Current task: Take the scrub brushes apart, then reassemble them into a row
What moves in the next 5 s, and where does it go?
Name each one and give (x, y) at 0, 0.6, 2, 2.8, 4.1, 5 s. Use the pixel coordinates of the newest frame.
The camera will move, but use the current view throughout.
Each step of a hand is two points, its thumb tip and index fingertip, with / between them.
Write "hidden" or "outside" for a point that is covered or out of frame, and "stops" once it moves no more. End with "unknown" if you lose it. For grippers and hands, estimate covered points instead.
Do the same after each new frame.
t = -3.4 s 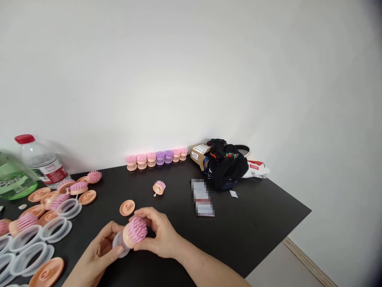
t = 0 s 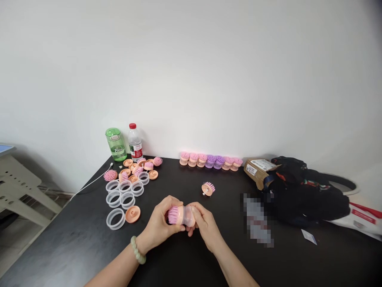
pink bristle brush head: (176, 215) (171, 196) (177, 154) stops
clear plastic brush body: (188, 216) (177, 198) hidden hidden hidden hidden
orange round brush cap: (194, 216) (179, 199) (176, 161) stops
pink bristle brush head: (157, 161) (157, 161) (171, 190) (169, 211) (186, 212) (185, 223)
clear plastic brush body: (143, 178) (143, 178) (143, 178) (144, 179) (171, 213) (171, 222)
left hand: (188, 228)/(182, 208) (171, 201)/(174, 191) (167, 190)/(171, 189) (145, 182)/(144, 174) (180, 225)/(177, 207) (179, 220)/(178, 218)
right hand: (190, 206)/(184, 212) (193, 208)/(192, 198) (192, 212)/(187, 204) (205, 200)/(203, 194) (183, 219)/(184, 202) (185, 225)/(179, 223)

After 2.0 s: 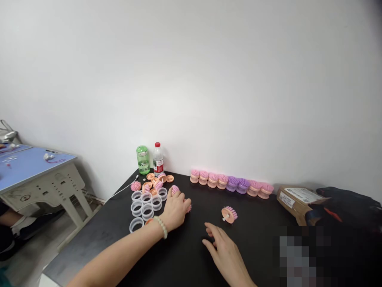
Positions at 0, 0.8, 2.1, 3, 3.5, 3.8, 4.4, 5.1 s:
pink bristle brush head: (188, 207) (186, 230) (203, 233) (201, 245) (201, 239) (201, 241) (204, 240) (200, 239)
clear plastic brush body: (162, 194) (163, 193) (187, 229) (186, 237) (190, 233) (191, 237) stops
left hand: (185, 206)/(188, 206) (165, 195)/(164, 188) (195, 243)/(194, 225) (194, 238)/(194, 236) (194, 242)/(196, 229) (189, 243)/(202, 243) (194, 244)/(197, 232) (191, 241)/(200, 235)
right hand: (209, 236)/(204, 225) (225, 224)/(223, 218) (199, 239)/(201, 221) (201, 245)/(194, 240) (194, 245)/(200, 224) (200, 229)/(196, 234) stops

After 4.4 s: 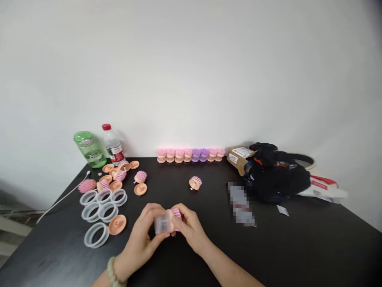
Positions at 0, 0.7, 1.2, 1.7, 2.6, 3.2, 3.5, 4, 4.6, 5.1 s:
pink bristle brush head: (175, 218) (171, 220) (172, 213) (172, 213) (169, 221) (119, 196) (106, 193) (130, 202) (150, 216) (150, 219)
clear plastic brush body: (162, 224) (160, 225) (161, 215) (161, 218) (159, 229) (131, 196) (117, 197) (140, 201) (161, 217) (159, 223)
orange round brush cap: (140, 189) (140, 189) (140, 189) (140, 189) (140, 189) (140, 189) (140, 189) (156, 200) (169, 217) (168, 222)
left hand: (166, 229)/(167, 217) (162, 228)/(170, 219) (161, 218)/(164, 213) (160, 213)/(162, 210) (162, 228)/(168, 218) (128, 197)/(121, 187) (105, 192)/(111, 184) (138, 205)/(133, 195) (160, 224)/(155, 213) (159, 223)/(156, 218)
right hand: (168, 217)/(169, 218) (167, 215)/(168, 219) (168, 219)/(170, 210) (168, 225)/(170, 206) (170, 231)/(166, 208) (180, 201)/(179, 196) (145, 205)/(146, 191) (159, 207)/(152, 196) (166, 228)/(166, 209) (167, 228)/(165, 212)

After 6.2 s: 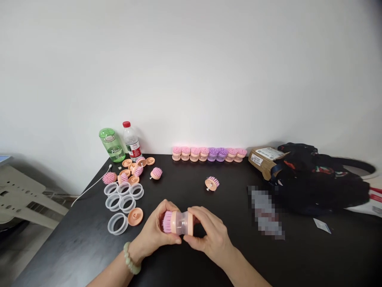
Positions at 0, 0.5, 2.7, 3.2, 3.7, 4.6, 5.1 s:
pink bristle brush head: (169, 222) (168, 222) (166, 157) (167, 151) stops
orange round brush cap: (190, 223) (190, 222) (167, 162) (167, 157) stops
pink bristle brush head: (212, 183) (212, 183) (212, 183) (212, 183) (212, 183) (209, 190) (191, 207)
clear plastic brush body: (137, 191) (137, 191) (137, 191) (137, 191) (135, 194) (181, 219) (178, 217)
left hand: (183, 243)/(177, 216) (183, 240)/(176, 214) (169, 157)/(167, 151) (164, 154)/(162, 149) (140, 199)/(139, 189) (190, 229)/(184, 211) (190, 227)/(186, 206)
right hand: (186, 237)/(187, 212) (185, 243)/(184, 208) (184, 223)/(182, 204) unknown

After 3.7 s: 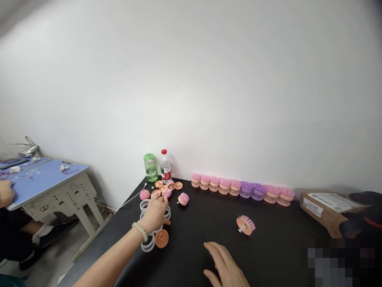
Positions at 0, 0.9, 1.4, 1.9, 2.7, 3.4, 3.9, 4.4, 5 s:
pink bristle brush head: (245, 225) (242, 231) (219, 243) (217, 250) (217, 259) (222, 252) (221, 255) (224, 251) (221, 252)
clear plastic brush body: (165, 212) (208, 252) (202, 246) (199, 243) (200, 246) (203, 241) (202, 244) (205, 241) (202, 243)
left hand: (168, 219)/(169, 208) (218, 267)/(211, 244) (217, 264)/(213, 239) (218, 268)/(213, 247) (205, 242)/(209, 255) (212, 262)/(208, 238) (215, 267)/(212, 248) (213, 264)/(211, 242) (214, 263)/(211, 242)
right hand: (212, 267)/(201, 245) (241, 239)/(239, 223) (221, 257)/(220, 236) (216, 266)/(216, 234) (214, 267)/(211, 249) (218, 257)/(218, 238) (217, 254)/(219, 238) (220, 251)/(222, 235) (217, 263)/(219, 236)

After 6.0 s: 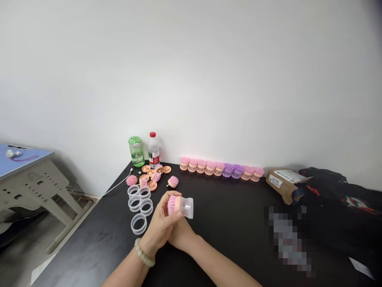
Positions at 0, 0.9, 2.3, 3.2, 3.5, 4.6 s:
pink bristle brush head: (174, 206) (191, 220) (196, 222) (194, 231) (194, 230) (205, 221)
clear plastic brush body: (187, 207) (202, 224) (204, 228) (202, 233) (202, 233) hidden
orange round brush cap: hidden (211, 226) (212, 231) (211, 233) (211, 235) (214, 227)
left hand: (183, 212)/(179, 195) (204, 230)/(199, 216) (205, 225)/(202, 226) (201, 219)/(201, 234) (202, 220)/(200, 234) (208, 238)/(202, 214)
right hand: (164, 219)/(162, 212) (207, 236)/(209, 218) (207, 243)/(206, 214) (213, 242)/(202, 234) (210, 246)/(205, 225) (209, 230)/(205, 211)

